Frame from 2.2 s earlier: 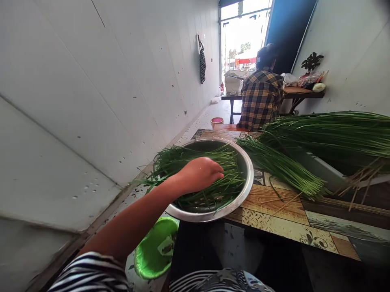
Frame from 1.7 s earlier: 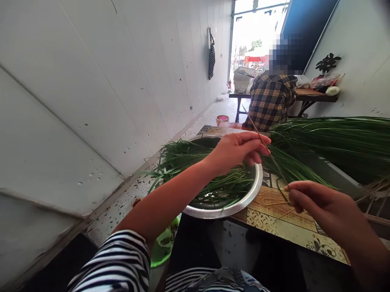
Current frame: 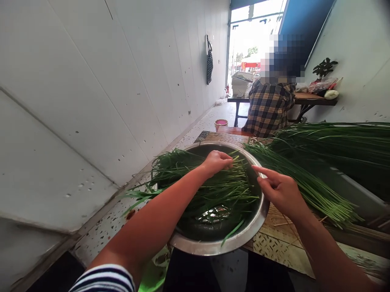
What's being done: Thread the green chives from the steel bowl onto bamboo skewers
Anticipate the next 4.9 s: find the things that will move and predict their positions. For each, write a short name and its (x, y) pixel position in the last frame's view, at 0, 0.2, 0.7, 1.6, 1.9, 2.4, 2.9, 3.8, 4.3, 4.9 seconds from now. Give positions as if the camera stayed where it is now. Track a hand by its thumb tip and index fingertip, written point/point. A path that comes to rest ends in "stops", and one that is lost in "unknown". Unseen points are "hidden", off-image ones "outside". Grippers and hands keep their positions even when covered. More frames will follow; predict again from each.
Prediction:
bamboo skewer: (251, 165) (249, 173) (249, 172) (252, 170) (251, 167) (252, 167) (257, 169) (258, 170) (255, 171) (255, 172)
small bunch of green chives: (218, 168) (221, 167) (220, 165) (226, 172) (231, 178) (234, 180) (238, 180) (240, 182) (238, 184) (238, 185)
left hand: (234, 161)/(235, 162) (236, 160)/(238, 162) (236, 159)/(237, 160) (245, 165)/(247, 164) (233, 160)/(236, 160) (228, 171)/(229, 172) (228, 175)/(229, 177) (236, 162)/(234, 160) (238, 159)/(236, 158) (237, 160)/(237, 158)
right hand: (258, 181)/(250, 170) (257, 183)/(249, 174) (257, 183)/(248, 176) (254, 176)/(247, 173) (256, 176)/(251, 176) (259, 175)/(253, 174) (263, 175)/(256, 174) (263, 177)/(255, 176) (260, 179)/(253, 179) (261, 179)/(253, 179)

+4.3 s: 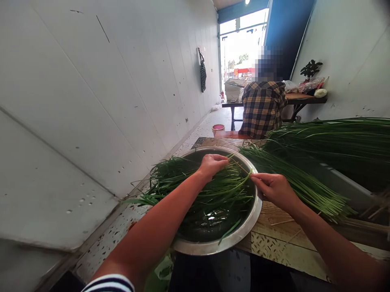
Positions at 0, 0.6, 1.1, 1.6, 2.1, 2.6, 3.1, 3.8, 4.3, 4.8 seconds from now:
left hand: (231, 162)/(230, 161) (230, 163)/(230, 160) (233, 164)/(233, 161) (227, 168)/(229, 169) (230, 164)/(230, 164) (231, 168)/(233, 170) (233, 165)/(233, 165) (233, 164)/(233, 162) (239, 168)/(241, 167) (205, 157)/(207, 154)

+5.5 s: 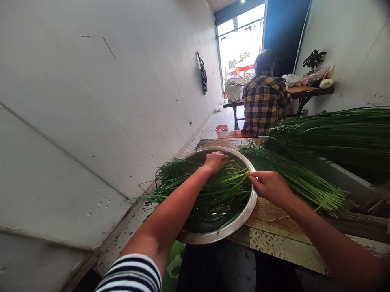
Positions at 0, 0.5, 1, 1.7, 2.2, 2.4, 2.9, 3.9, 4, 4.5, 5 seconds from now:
left hand: (227, 163)/(228, 159) (229, 164)/(230, 162) (232, 162)/(230, 162) (232, 162)/(230, 161) (232, 162)/(230, 161) (232, 162)/(231, 161) (232, 162)/(231, 161) (233, 162)/(232, 161) (234, 162)/(232, 161) (244, 172)/(243, 171) (224, 169)/(226, 169)

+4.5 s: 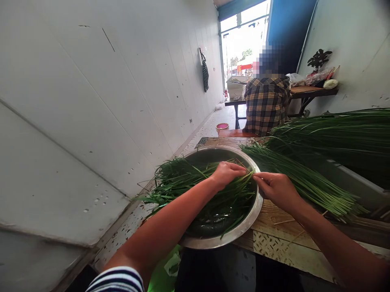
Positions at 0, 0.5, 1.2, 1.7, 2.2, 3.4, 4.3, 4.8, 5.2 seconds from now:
left hand: (248, 173)/(247, 171) (227, 168)/(228, 168) (234, 164)/(234, 162) (237, 163)/(234, 162) (237, 165)/(236, 163) (238, 164)/(235, 162) (226, 167)/(227, 169) (231, 163)/(233, 162) (236, 163)/(236, 162)

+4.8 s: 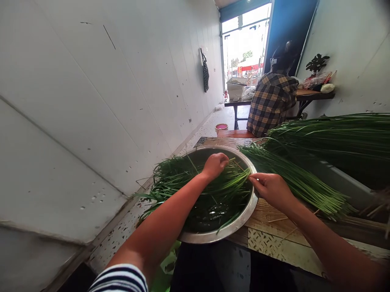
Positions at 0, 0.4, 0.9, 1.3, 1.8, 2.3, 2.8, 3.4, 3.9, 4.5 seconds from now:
left hand: (228, 162)/(231, 161) (233, 162)/(233, 161) (232, 162)/(231, 160) (232, 162)/(232, 161) (233, 163)/(232, 161) (239, 168)/(241, 168) (227, 168)/(228, 168) (231, 162)/(232, 161) stops

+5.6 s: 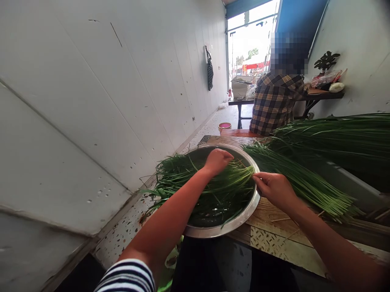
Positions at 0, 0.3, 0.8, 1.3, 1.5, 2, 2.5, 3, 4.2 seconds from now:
left hand: (232, 161)/(235, 160) (225, 163)/(227, 160) (234, 162)/(235, 160) (236, 162)/(236, 159) (236, 162)/(236, 159) (236, 162)/(237, 159) (239, 168)/(244, 166) (229, 165)/(233, 165) (237, 161)/(237, 161)

